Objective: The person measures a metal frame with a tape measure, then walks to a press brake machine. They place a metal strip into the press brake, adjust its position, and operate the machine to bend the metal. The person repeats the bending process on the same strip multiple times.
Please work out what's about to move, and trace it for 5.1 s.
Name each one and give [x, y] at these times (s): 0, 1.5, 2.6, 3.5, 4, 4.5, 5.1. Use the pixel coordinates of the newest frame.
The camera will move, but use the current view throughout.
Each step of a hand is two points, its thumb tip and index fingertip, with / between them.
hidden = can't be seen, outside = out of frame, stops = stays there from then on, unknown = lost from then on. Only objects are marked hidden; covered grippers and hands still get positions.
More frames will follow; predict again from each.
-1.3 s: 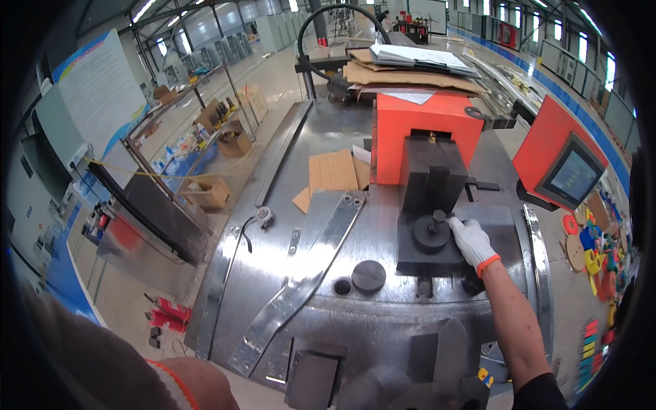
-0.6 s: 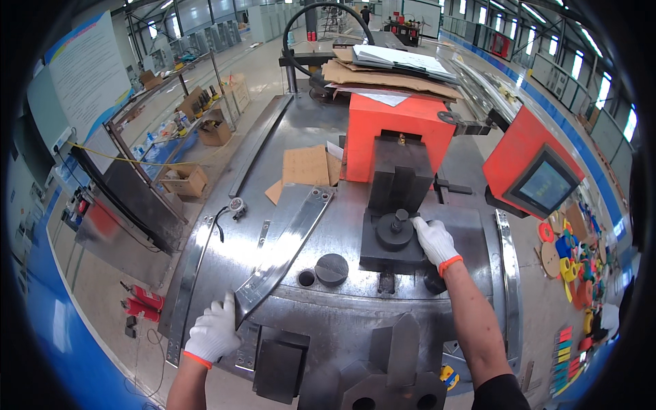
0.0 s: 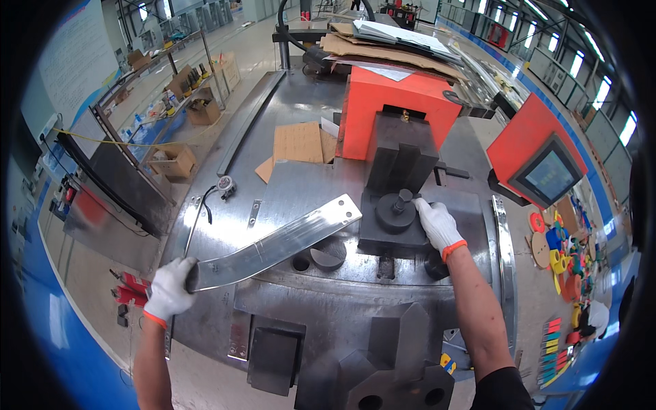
bent shiny metal strip with holes: [275, 247] [359, 247] [368, 250] [372, 251] [389, 255] [393, 253] [388, 249]
left hand: [192, 286]/[194, 263] [271, 236]/[287, 216] [263, 236]/[273, 216] [280, 242]/[286, 222] [285, 244]/[292, 224] [297, 244]/[305, 225] [291, 235]/[302, 214]
right hand: [415, 198]/[426, 215] [410, 204]/[426, 214] [464, 259]/[458, 230] [472, 261]/[467, 227] [474, 257]/[475, 221] [479, 251]/[482, 217] [475, 253]/[477, 217]

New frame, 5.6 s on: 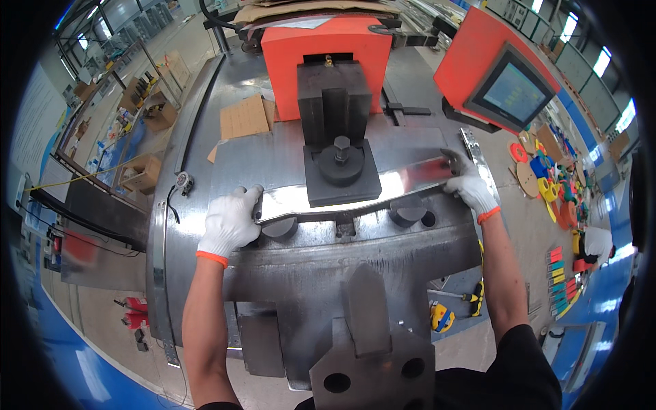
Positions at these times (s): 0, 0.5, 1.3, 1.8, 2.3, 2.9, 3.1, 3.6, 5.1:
bent shiny metal strip with holes: [355, 206] [357, 205] [354, 205] [356, 209] [354, 213] [356, 217] [358, 217] [358, 220] [355, 225]
right hand: [447, 186]/[442, 149] [450, 191]/[446, 155] [444, 186]/[451, 152] [448, 187]/[455, 154] [450, 197]/[457, 159] stops

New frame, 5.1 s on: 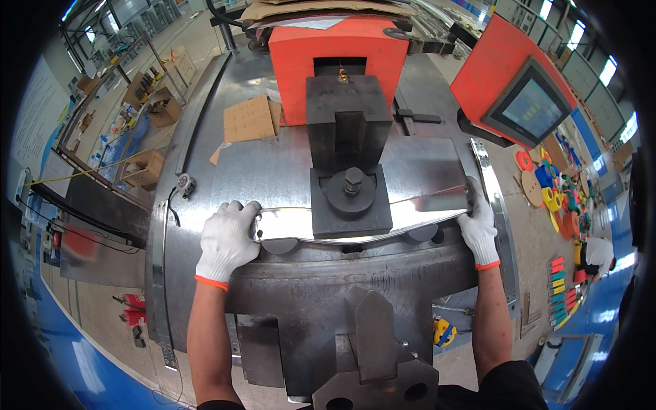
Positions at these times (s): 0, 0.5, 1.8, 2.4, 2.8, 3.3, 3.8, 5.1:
bent shiny metal strip with holes: [361, 239] [361, 233] [360, 236] [363, 236] [363, 235] [363, 237] [365, 234] [355, 217]
left hand: [249, 234]/[255, 209] [251, 233]/[256, 208] [252, 232]/[257, 210] [252, 230]/[257, 207] [254, 230]/[257, 207] [253, 230]/[257, 207] [252, 230]/[257, 204] [255, 210]/[252, 192]
right hand: [460, 210]/[470, 175] [460, 210]/[470, 175] [373, 235]/[395, 197] [374, 237]/[394, 198] [372, 236]/[393, 199] [374, 238]/[394, 198] [375, 233]/[396, 196] [368, 161]/[383, 168]

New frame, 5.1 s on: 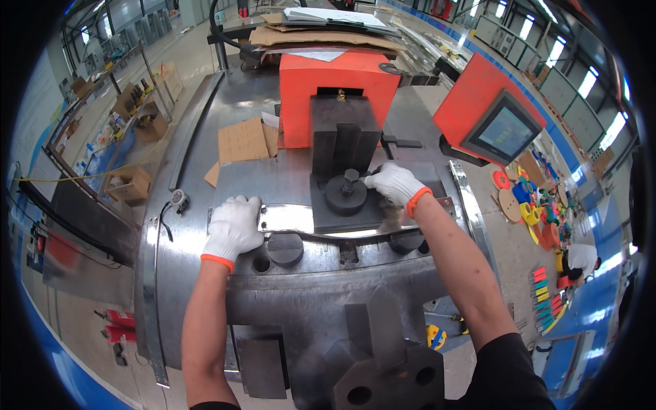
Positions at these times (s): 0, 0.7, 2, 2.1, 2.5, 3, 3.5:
bent shiny metal strip with holes: [351, 233] [284, 232] [84, 163] [78, 171] [172, 204] [211, 226] [217, 230]
left hand: [257, 226]/[254, 209] [187, 226]/[188, 212] [103, 179]/[89, 166] [99, 170]/[86, 161] [133, 183]/[138, 175] [174, 209]/[180, 204] [181, 213]/[187, 208]

